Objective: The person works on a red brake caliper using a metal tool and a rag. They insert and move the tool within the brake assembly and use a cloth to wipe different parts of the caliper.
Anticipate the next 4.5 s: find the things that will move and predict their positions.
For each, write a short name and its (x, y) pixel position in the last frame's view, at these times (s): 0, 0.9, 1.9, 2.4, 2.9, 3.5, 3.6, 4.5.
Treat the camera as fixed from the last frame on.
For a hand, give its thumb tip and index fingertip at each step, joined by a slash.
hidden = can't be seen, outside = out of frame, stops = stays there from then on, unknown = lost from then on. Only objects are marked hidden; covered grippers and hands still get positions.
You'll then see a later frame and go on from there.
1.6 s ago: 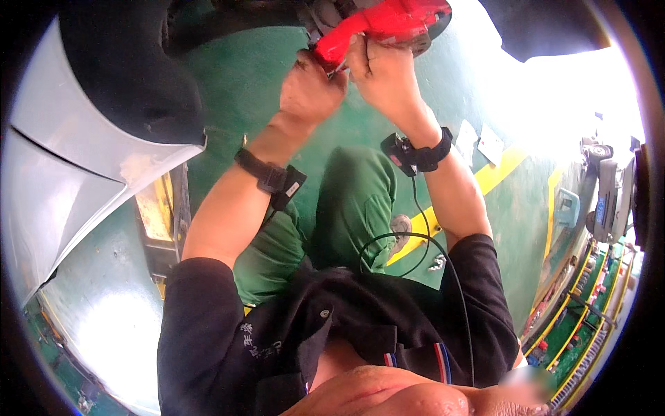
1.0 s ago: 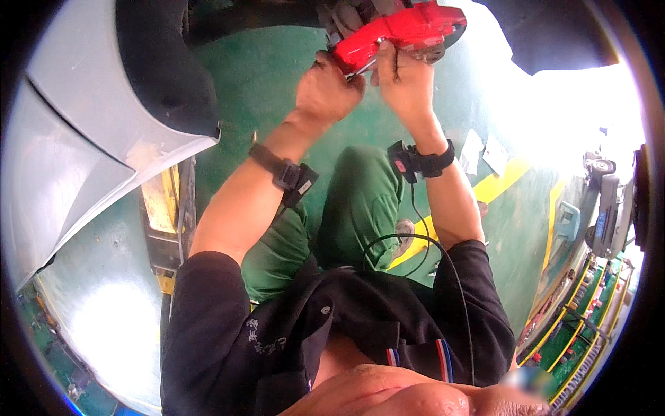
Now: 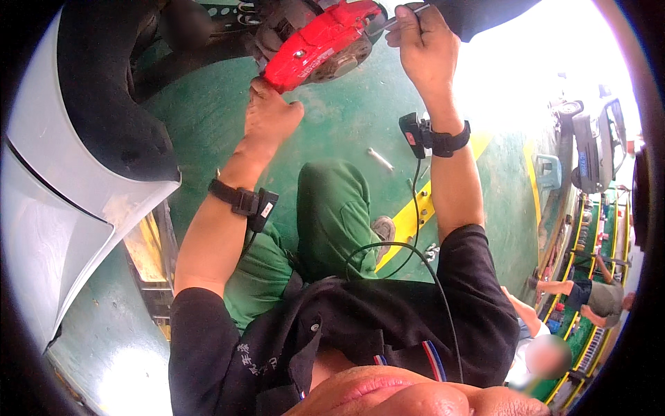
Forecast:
red brake caliper cover: (320, 44) (315, 50) (317, 47) (307, 57) (309, 57) (309, 55) (308, 56) (319, 54)
thin metal hex key: (405, 17) hidden hidden hidden hidden hidden hidden (294, 98)
left hand: (290, 100)/(263, 86) (288, 101)/(263, 84) (303, 89)/(266, 83) (303, 91)/(268, 84) (303, 89)/(271, 85) (300, 90)/(262, 86) (300, 91)/(264, 88) (299, 106)/(272, 88)
right hand: (405, 6)/(403, 15) (359, 3)/(375, 2) outside outside outside outside outside (300, 75)/(306, 77)

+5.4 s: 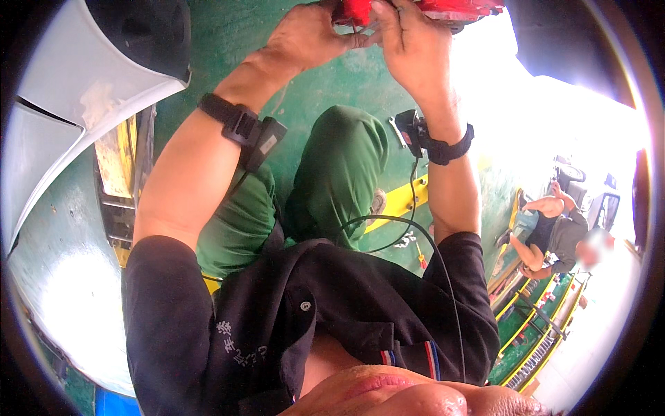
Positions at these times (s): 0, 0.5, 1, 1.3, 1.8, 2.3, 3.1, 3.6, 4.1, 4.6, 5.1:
red brake caliper cover: (428, 8) (416, 8) (417, 7) (415, 7) (418, 5) outside outside outside outside (331, 1) outside
left hand: (368, 37)/(348, 14) (335, 36)/(340, 19) (331, 39)/(335, 21) (331, 40)/(334, 20) (343, 43)/(344, 13) (326, 37)/(325, 19) (355, 33)/(336, 17) (362, 36)/(340, 20) (337, 25)/(338, 8) (328, 26)/(320, 11) (287, 7)/outside
right hand: (380, 4)/outside (332, 43)/(334, 29) (321, 38)/(324, 29) (310, 32)/(318, 23) (303, 15)/(341, 15) (310, 10)/(344, 15) outside/(368, 11) outside/(375, 10) (310, 15)/(332, 16) (442, 96)/(445, 95) (387, 141)/(389, 141)

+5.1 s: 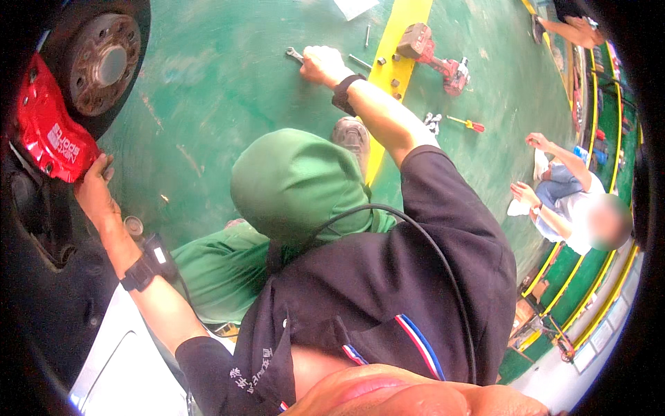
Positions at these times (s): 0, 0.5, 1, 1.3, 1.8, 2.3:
red brake caliper cover: (50, 129) (50, 124) (79, 95) (88, 83) (72, 104) (79, 125)
silver wrench: (298, 56) (375, 38) hidden hidden hidden hidden
left hand: (102, 157)/(97, 152) (102, 156)/(98, 152) (109, 147)/(108, 144) (117, 140)/(108, 138) (118, 134)/(107, 134) (127, 145)/(114, 146)
right hand: (308, 67)/(312, 63) (377, 45)/(383, 43) (346, 20)/(351, 15) unknown

